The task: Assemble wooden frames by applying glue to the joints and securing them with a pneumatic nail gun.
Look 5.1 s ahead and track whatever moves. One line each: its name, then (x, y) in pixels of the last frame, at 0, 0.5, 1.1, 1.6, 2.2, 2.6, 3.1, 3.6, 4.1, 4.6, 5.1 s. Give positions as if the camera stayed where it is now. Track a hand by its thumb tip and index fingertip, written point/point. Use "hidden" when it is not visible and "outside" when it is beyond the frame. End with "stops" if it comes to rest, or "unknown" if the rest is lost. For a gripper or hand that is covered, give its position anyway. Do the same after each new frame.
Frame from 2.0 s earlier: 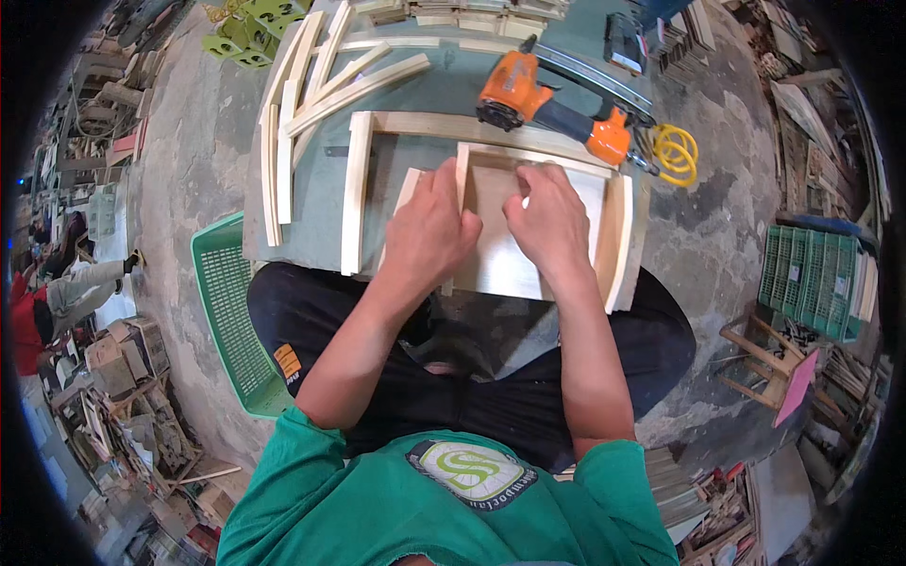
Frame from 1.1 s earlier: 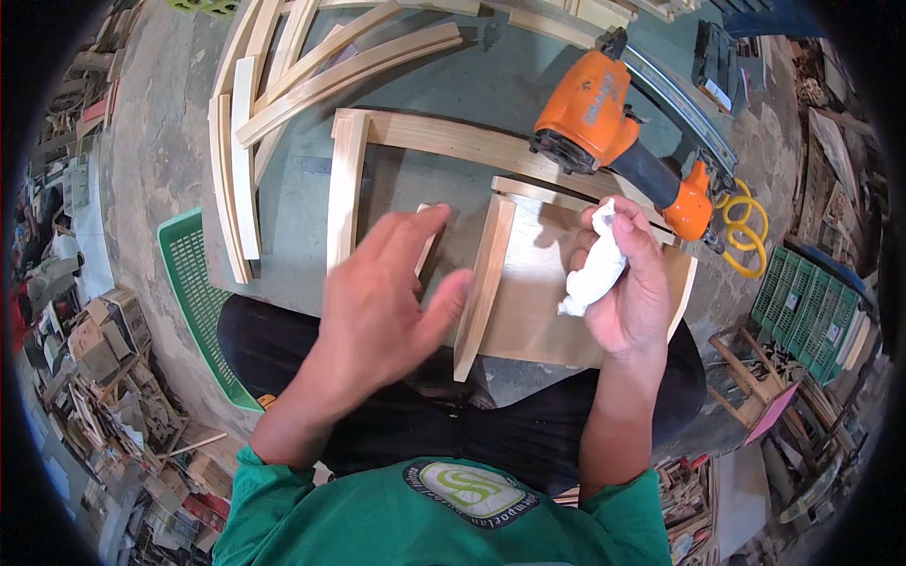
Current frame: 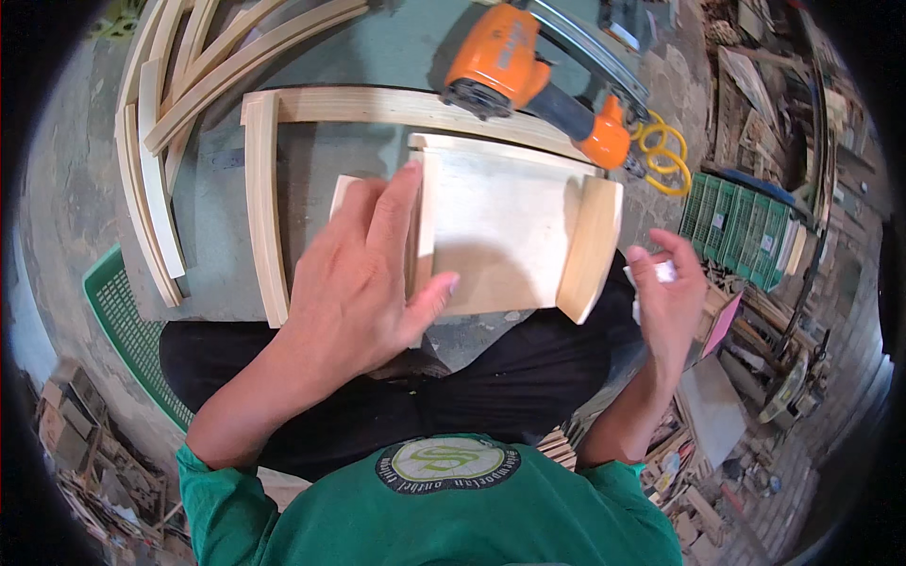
white glue pouch: (654, 279) (597, 274) (596, 280) (595, 286) (630, 362) (663, 486) (650, 502) (649, 495) (651, 484) (645, 484) (562, 535)
grooved wooden strip: (510, 151) (517, 149) (507, 139) (526, 151) (562, 342) (565, 446) (566, 468) (565, 465) (561, 460) (541, 471) (588, 456)
plywood tray with wooden sides: (503, 233) (503, 233) (497, 242) (505, 248) (505, 260) stops
left hand: (435, 283)/(419, 172) (510, 163)/(514, 155) (503, 146)/(508, 137) (525, 157)/(532, 153) (546, 354)/(537, 337) (529, 457)/(526, 448) (527, 473)/(527, 470) (526, 471)/(527, 469) (523, 467)/(526, 464) (540, 468)/(526, 455) (627, 462)/(603, 443)
right hand: (632, 248)/(649, 236) (578, 262)/(595, 233) (578, 267)/(588, 259) (573, 273)/(586, 257) (666, 317)/(638, 293) (642, 469)/(664, 450) (636, 483)/(651, 481) (635, 476)/(650, 473) (637, 463)/(650, 462) (626, 465)/(638, 463) (528, 506)/(540, 515)

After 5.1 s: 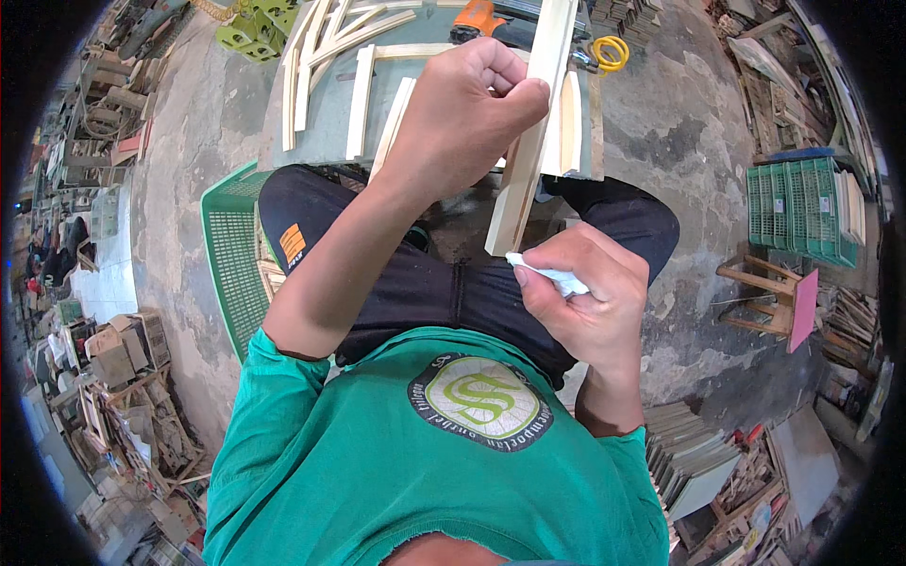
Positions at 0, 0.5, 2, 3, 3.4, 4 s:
white glue pouch: (558, 279) (545, 269) (337, 116) (322, 113) stops
grooved wooden strip: (534, 125) (527, 123) (323, 23) (506, 72) (512, 63) (502, 61)
plywood tray with wooden sides: (552, 125) (552, 125) (552, 125) (552, 125) (552, 125) (501, 92)
left hand: (543, 85)/(525, 91) (535, 86)/(518, 91) (311, 39)/(311, 32) (496, 75)/(498, 72) (504, 74)/(507, 60) (439, 137)/(433, 113)
right hand: (519, 268)/(528, 257) (514, 262)/(518, 251) (329, 129)/(345, 102) (593, 164)/(589, 153) (575, 164)/(589, 143) (569, 164)/(578, 150)

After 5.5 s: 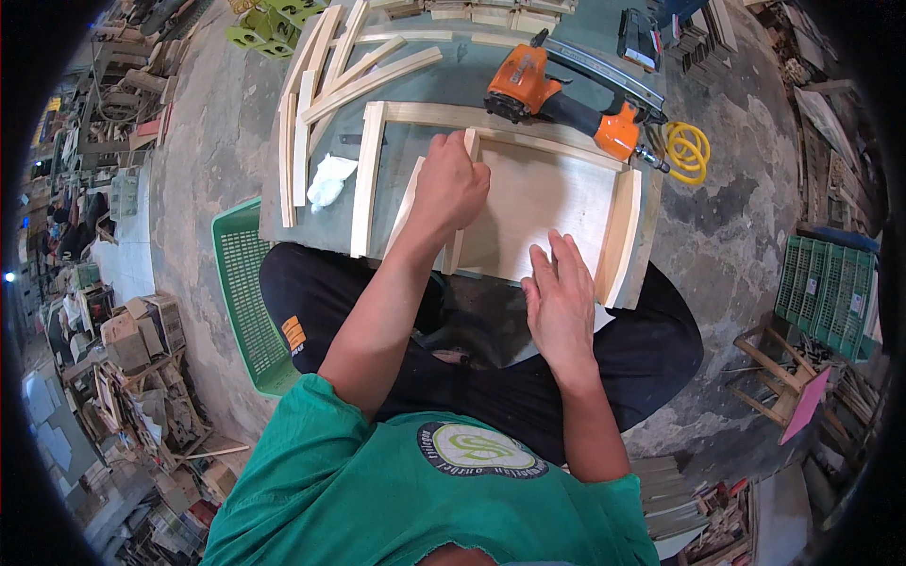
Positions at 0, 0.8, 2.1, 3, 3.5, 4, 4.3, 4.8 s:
grooved wooden strip: (405, 208) (405, 208) (405, 208) (415, 283) (524, 280) (522, 277) (519, 275) (527, 268)
left hand: (472, 163)/(468, 143) (470, 156)/(460, 133) (396, 156)/(387, 165) (377, 246)/(383, 230) (442, 274)/(448, 265) (442, 274)/(448, 274) (442, 274)/(447, 276) (450, 269)/(447, 259)
right hand: (533, 283)/(537, 252) (530, 281)/(534, 253) (599, 294)/(620, 269) (461, 351)/(472, 328) (589, 297)/(596, 281) (589, 286)/(594, 284) (589, 281)/(591, 287) (596, 279)/(596, 288)

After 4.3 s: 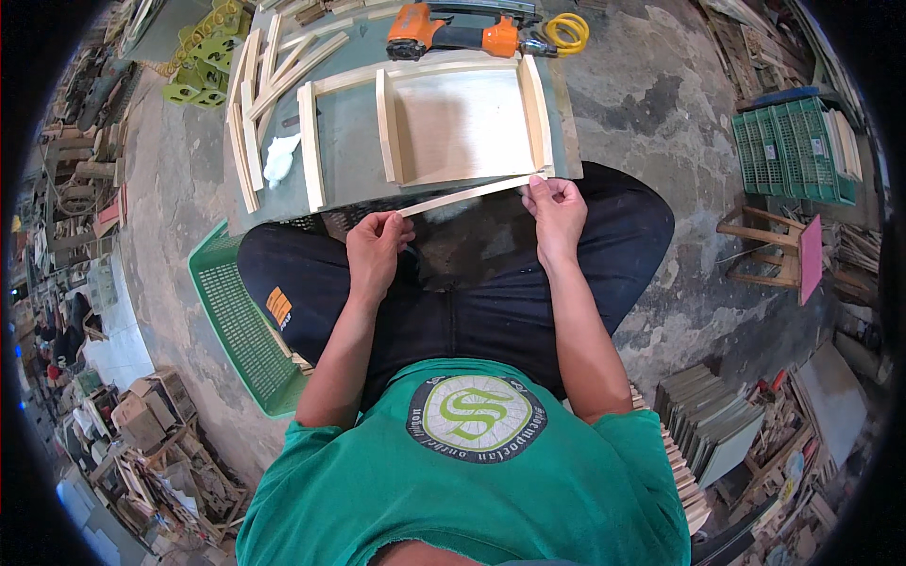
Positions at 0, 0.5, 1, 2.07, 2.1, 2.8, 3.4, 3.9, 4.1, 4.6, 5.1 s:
grooved wooden strip: (469, 194) (475, 185) (477, 180) (488, 177) (488, 177) (480, 179) (454, 180) stops
left hand: (397, 212)/(404, 217) (403, 205)/(399, 200) (402, 197)/(396, 198) (409, 194)/(404, 190) (409, 193)/(404, 190) (400, 186)/(390, 190) (514, 180)/(518, 158) (506, 181)/(516, 135) (505, 183)/(525, 127) (513, 181)/(532, 128) (518, 180)/(539, 130)
right hand: (533, 176)/(539, 183) (540, 173)/(544, 183) (536, 175)/(537, 187) (402, 172)/(420, 165) (402, 171)/(420, 165) (497, 224)/(495, 219) (552, 199)/(553, 190) (526, 188)/(534, 170) (524, 189)/(531, 171) (520, 213)/(537, 167) (541, 202)/(542, 174)

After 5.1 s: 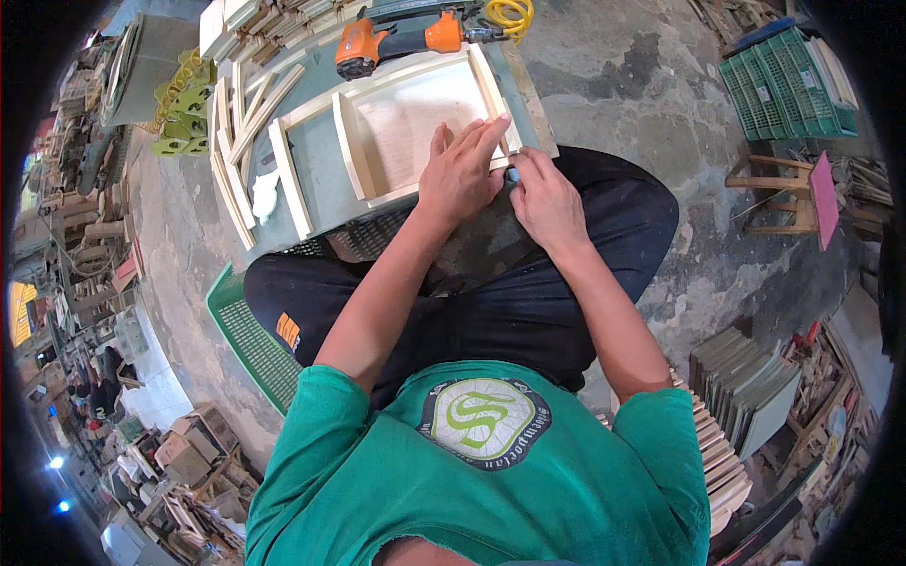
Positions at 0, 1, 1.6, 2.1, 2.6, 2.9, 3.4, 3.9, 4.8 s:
left hand: (496, 170)/(504, 116) (491, 174)/(496, 116) (486, 175)/(494, 159) (488, 174)/(487, 126) (495, 174)/(502, 120) (494, 174)/(502, 121) (491, 173)/(498, 120) (490, 173)/(495, 120) (485, 173)/(498, 134)
right hand: (523, 188)/(517, 159) (529, 163)/(530, 146) (533, 156)/(531, 147) (514, 171)/(514, 157) (515, 172)/(513, 158) (520, 185)/(518, 161) (529, 174)/(531, 156) (511, 178)/(510, 155) (512, 172)/(506, 157)

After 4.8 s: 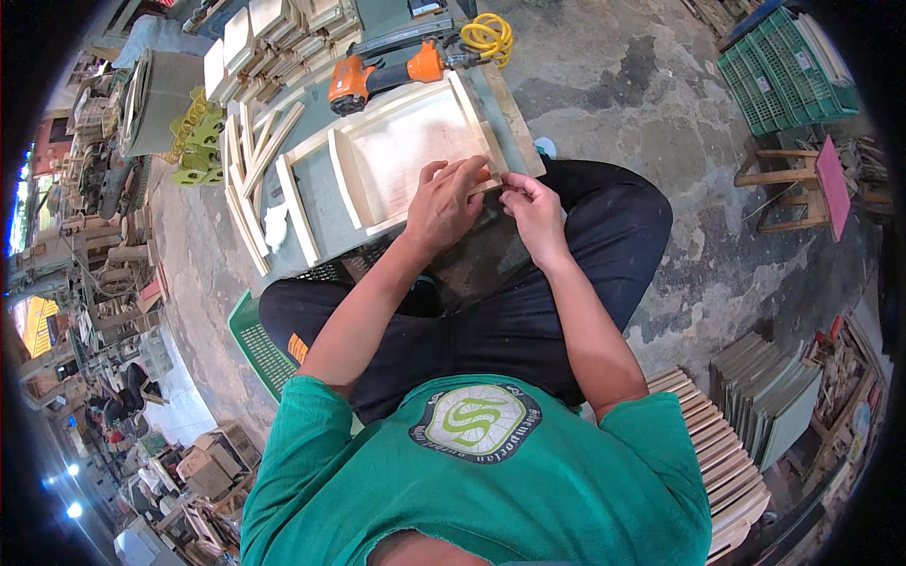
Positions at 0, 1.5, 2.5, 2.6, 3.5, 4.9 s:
orange pneumatic nail gun: (385, 72) (424, 44) (561, 222) (561, 221) (561, 224) (466, 58)
left hand: (477, 195)/(483, 155) (490, 194)/(491, 152) (485, 179)/(482, 141) (485, 179)/(482, 141) (486, 180)/(483, 143) (496, 218)/(485, 194)
right hand: (504, 191)/(498, 176) (441, 66)/(418, 35) (570, 234)/(547, 211) (569, 232)/(546, 210) (566, 235)/(550, 214) (500, 84)/(445, 40)

